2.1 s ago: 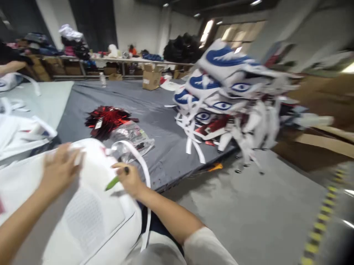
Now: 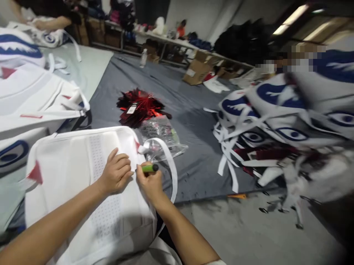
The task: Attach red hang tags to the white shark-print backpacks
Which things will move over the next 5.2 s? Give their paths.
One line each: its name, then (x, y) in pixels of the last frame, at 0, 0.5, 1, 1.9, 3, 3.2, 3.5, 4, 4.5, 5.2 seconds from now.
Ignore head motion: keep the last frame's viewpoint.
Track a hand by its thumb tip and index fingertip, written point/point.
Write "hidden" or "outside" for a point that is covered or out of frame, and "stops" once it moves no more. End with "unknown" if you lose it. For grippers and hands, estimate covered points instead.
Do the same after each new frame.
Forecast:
white shark-print backpack: (91, 195) (94, 205) (104, 252) (115, 231) (123, 222) (118, 213) (118, 212) (118, 211) (122, 211) (118, 213)
green pen-shaped tool: (147, 169) (160, 224) (220, 233) hidden (141, 226) (143, 177) (134, 161) (135, 167) (136, 185) (131, 188)
right hand: (140, 166)/(140, 172) (142, 227)/(155, 205) (191, 237)/(199, 212) unknown

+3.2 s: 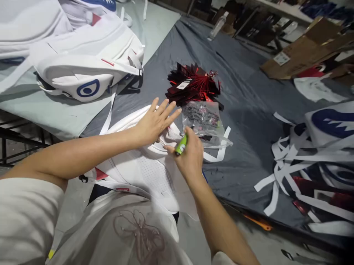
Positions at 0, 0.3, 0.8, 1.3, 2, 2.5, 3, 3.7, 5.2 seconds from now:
white shark-print backpack: (149, 162) (147, 162) (149, 161) (155, 161) (151, 161) (151, 161) (150, 171) (150, 173) (160, 169)
green pen-shaped tool: (181, 144) (174, 130) (174, 135) (175, 147) (168, 148) (169, 149) (161, 150) (154, 145) (174, 139)
left hand: (160, 137)/(180, 111) (161, 135)/(178, 113) (158, 134)/(173, 111) (159, 129)/(173, 112) (159, 128)/(172, 112) (158, 128)/(172, 112) (141, 134)/(166, 103) (134, 129)/(156, 104) (134, 126)/(148, 100)
right hand: (168, 144)/(183, 127) (165, 138)/(172, 122) (169, 137)/(176, 122) (168, 150)/(164, 143) (164, 148)/(157, 144) (163, 148)/(156, 145) (157, 150)/(152, 141) (149, 145)/(147, 138) (163, 138)/(165, 123)

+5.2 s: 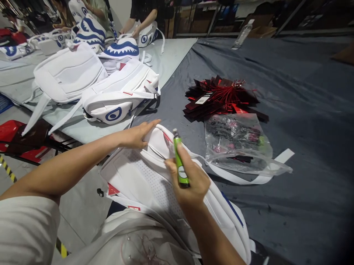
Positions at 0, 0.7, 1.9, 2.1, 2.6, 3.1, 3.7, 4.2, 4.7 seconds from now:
white shark-print backpack: (171, 193) (162, 187) (159, 183) (157, 184) (158, 185) (157, 185) (164, 179) (163, 178) (162, 184)
green pen-shaped tool: (180, 160) (165, 129) (159, 155) (158, 155) (159, 155) (167, 125) (154, 117) (154, 117) (288, 148)
left hand: (145, 144)/(158, 120) (148, 143)/(159, 119) (147, 144)/(159, 120) (147, 143)/(159, 120) (147, 143)/(159, 120) (147, 141)/(157, 120) (137, 146)/(145, 138) (135, 142)/(142, 137) (133, 147)/(146, 141)
right hand: (168, 158)/(169, 142) (161, 146)/(156, 126) (155, 154)/(152, 150) (156, 155)/(152, 151) (155, 153)/(152, 150) (159, 143)/(158, 127) (148, 139)/(149, 125) (148, 138)/(149, 124) (273, 150)/(269, 137)

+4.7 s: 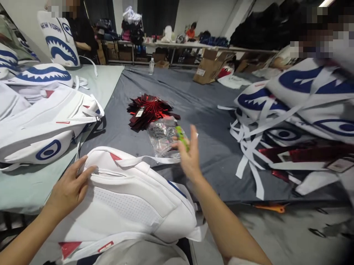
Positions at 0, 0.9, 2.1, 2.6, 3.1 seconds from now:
white shark-print backpack: (124, 202) (130, 198) (136, 203) (137, 201) (120, 204)
green pen-shaped tool: (182, 138) (173, 149) (116, 183) (106, 186) (80, 182)
left hand: (83, 181)/(96, 168) (82, 182)/(96, 169) (93, 191)/(73, 170) (92, 185)/(78, 169) (91, 188)/(68, 168)
right hand: (177, 141)/(174, 134) (176, 151)/(173, 152) (125, 184)/(114, 182) (115, 180)/(115, 181) (88, 175)/(90, 175)

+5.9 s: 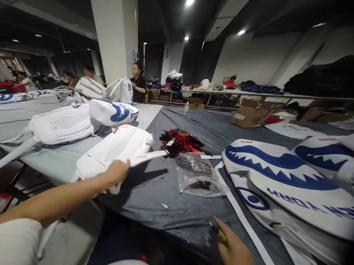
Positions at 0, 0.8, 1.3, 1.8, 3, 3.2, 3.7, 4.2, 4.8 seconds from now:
white shark-print backpack: (115, 153) (133, 194) (144, 187) (146, 203) (135, 195) (134, 194) (133, 191) stops
green pen-shaped tool: (220, 233) (171, 204) (192, 190) (190, 203) (171, 195) (171, 197) (161, 181) (160, 169) (155, 153)
left hand: (122, 173)/(126, 163) (122, 253)/(134, 219) (148, 247)/(148, 221) (158, 183)/(157, 183) (167, 171)/(158, 167) (167, 169)/(161, 165) (157, 170)/(159, 170) (147, 163)/(150, 165) (149, 162)/(152, 165)
right hand: (221, 236)/(212, 219) (170, 206)/(167, 197) (182, 186)/(188, 177) (186, 201)/(187, 187) (169, 189)/(170, 179) (168, 187)/(169, 178) (166, 174)/(162, 171) (166, 172)/(161, 168) (159, 150)/(158, 152)

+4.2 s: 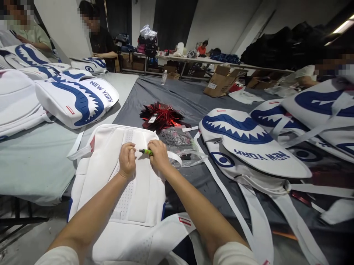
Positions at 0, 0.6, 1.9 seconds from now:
white shark-print backpack: (119, 188) (119, 186) (119, 174)
green pen-shaped tool: (146, 152) (139, 135) (166, 174)
left hand: (131, 150)/(135, 150) (133, 148)/(137, 150) (152, 166)/(150, 166)
right hand: (153, 154)/(148, 151) (143, 131)/(142, 133) (155, 173)/(156, 171)

